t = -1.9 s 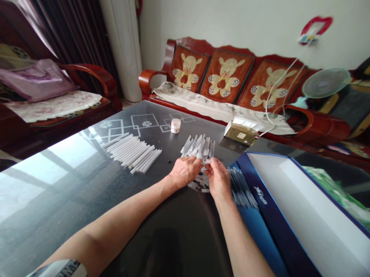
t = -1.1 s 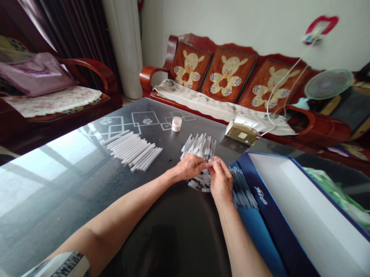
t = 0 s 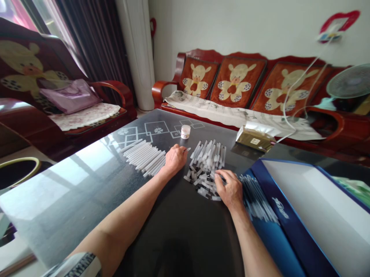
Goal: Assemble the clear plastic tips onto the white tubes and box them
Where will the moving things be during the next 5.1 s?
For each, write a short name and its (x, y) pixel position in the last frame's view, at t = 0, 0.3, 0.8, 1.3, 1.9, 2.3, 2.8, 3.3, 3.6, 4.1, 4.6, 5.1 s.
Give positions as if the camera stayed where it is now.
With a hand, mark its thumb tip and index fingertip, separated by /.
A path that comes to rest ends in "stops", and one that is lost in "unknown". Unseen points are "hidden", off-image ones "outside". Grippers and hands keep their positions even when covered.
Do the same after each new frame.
white translucent pen tube: (185, 151) (159, 147) hidden hidden hidden hidden hidden hidden hidden hidden hidden hidden
white translucent pen tube: hidden hidden hidden (194, 151) (198, 149) (208, 170) (199, 167) (197, 166) stops
left hand: (186, 151)/(185, 152) (161, 146)/(160, 149) (173, 148)/(173, 148) (192, 152)/(192, 149) (196, 151)/(198, 151) (202, 169)/(205, 169) (206, 172)/(208, 166) (211, 173)/(210, 171) (209, 173)/(207, 171) stops

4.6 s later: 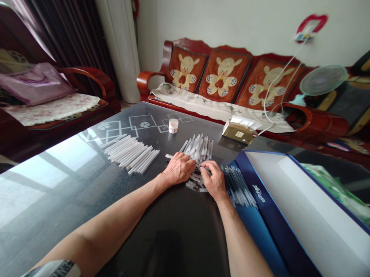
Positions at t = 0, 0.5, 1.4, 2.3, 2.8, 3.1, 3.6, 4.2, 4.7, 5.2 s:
white translucent pen tube: (183, 160) (183, 160) (182, 160) (174, 157) (176, 156) (176, 156) (188, 162) (201, 164) (208, 166) (202, 164)
thin pen refill: hidden hidden hidden (201, 163) (202, 165) (232, 177) hidden hidden hidden hidden
left hand: (196, 166)/(194, 165) (196, 166)/(193, 165) (194, 166)/(193, 165) (193, 161)/(189, 161) (194, 164)/(193, 161) (194, 163)/(192, 160) (208, 179)/(211, 171) (221, 203)/(226, 197) (199, 170)/(204, 164) (200, 166)/(197, 163)
right hand: (203, 168)/(201, 167) (203, 168)/(201, 167) (203, 167)/(201, 168) (214, 165)/(213, 164) (209, 168)/(205, 166) (237, 179)/(234, 179) (210, 168)/(206, 164) (207, 162)/(200, 164) (225, 163)/(229, 164) (209, 163)/(210, 165)

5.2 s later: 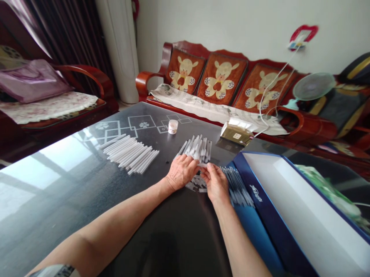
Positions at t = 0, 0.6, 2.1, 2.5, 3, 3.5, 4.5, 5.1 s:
white translucent pen tube: (202, 165) (201, 168) (203, 167) (187, 156) (188, 157) (184, 157) hidden hidden
left hand: (200, 167)/(197, 164) (202, 169)/(197, 173) (204, 168)/(199, 174) (188, 155)/(187, 157) (190, 158)/(189, 157) (189, 156)/(190, 154) (179, 150)/(179, 149) (178, 149)/(179, 147)
right hand: (209, 164)/(209, 165) (209, 167)/(210, 165) (215, 163)/(215, 163) (202, 171)/(199, 166) (201, 173)/(197, 167) (200, 172)/(197, 168) (203, 172)/(199, 169) (207, 170)/(203, 164)

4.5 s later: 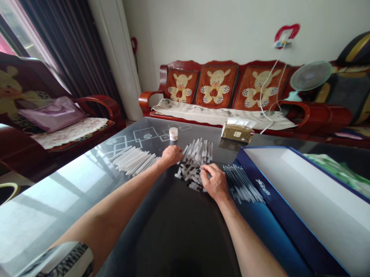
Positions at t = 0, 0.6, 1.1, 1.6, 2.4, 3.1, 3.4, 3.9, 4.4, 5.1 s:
white translucent pen tube: (184, 152) (184, 148) (194, 165) (187, 170) (185, 170) (183, 169) (183, 168) (182, 167) (179, 166) (186, 157)
thin pen refill: hidden hidden hidden hidden hidden hidden hidden (205, 168) (202, 166) (235, 171)
left hand: (180, 154)/(181, 153) (179, 153)/(180, 151) (184, 164)/(189, 163) (203, 170)/(201, 169) (203, 170)/(201, 172) (201, 168)/(199, 169) (200, 168)/(199, 168) (200, 169)/(201, 166) (200, 168)/(197, 168) (196, 163)/(203, 159)
right hand: (204, 170)/(200, 169) (207, 168)/(204, 163) (207, 166)/(206, 165) (207, 166)/(205, 170) (207, 166)/(205, 169) (208, 167)/(204, 169) (203, 171)/(202, 171) (212, 167)/(210, 169) (202, 170)/(198, 165) (243, 173)/(240, 171)

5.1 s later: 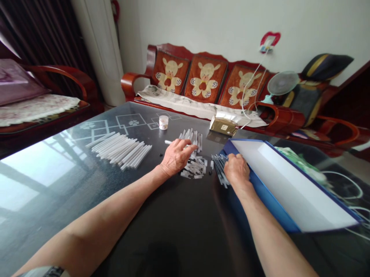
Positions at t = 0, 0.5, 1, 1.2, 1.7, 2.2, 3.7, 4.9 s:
white translucent pen tube: (180, 145) (196, 148) (199, 156) (198, 156) (198, 156) (182, 149) (118, 137) hidden
left hand: (190, 151)/(197, 147) (186, 136)/(184, 134) (197, 159)/(192, 159) (198, 158)/(191, 159) (196, 157)/(192, 158) (189, 150)/(186, 154) (121, 136)/(120, 140) (171, 145)/(171, 143)
right hand: (229, 162)/(227, 160) (211, 153)/(204, 155) (207, 154)/(206, 152) (204, 155)/(204, 151) (204, 153)/(204, 156) (226, 151)/(225, 150) (203, 161)/(200, 159) (203, 161)/(200, 159)

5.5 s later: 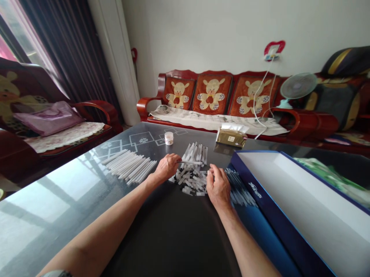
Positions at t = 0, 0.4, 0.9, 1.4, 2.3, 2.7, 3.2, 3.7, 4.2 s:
white translucent pen tube: (188, 162) (193, 169) (183, 171) stops
left hand: (177, 162)/(181, 161) (180, 166)/(184, 164) (199, 177)/(198, 175) (197, 175)/(195, 176) stops
right hand: (211, 172)/(209, 165) (207, 174)/(204, 174) (205, 174)/(203, 180) (203, 174)/(201, 175) stops

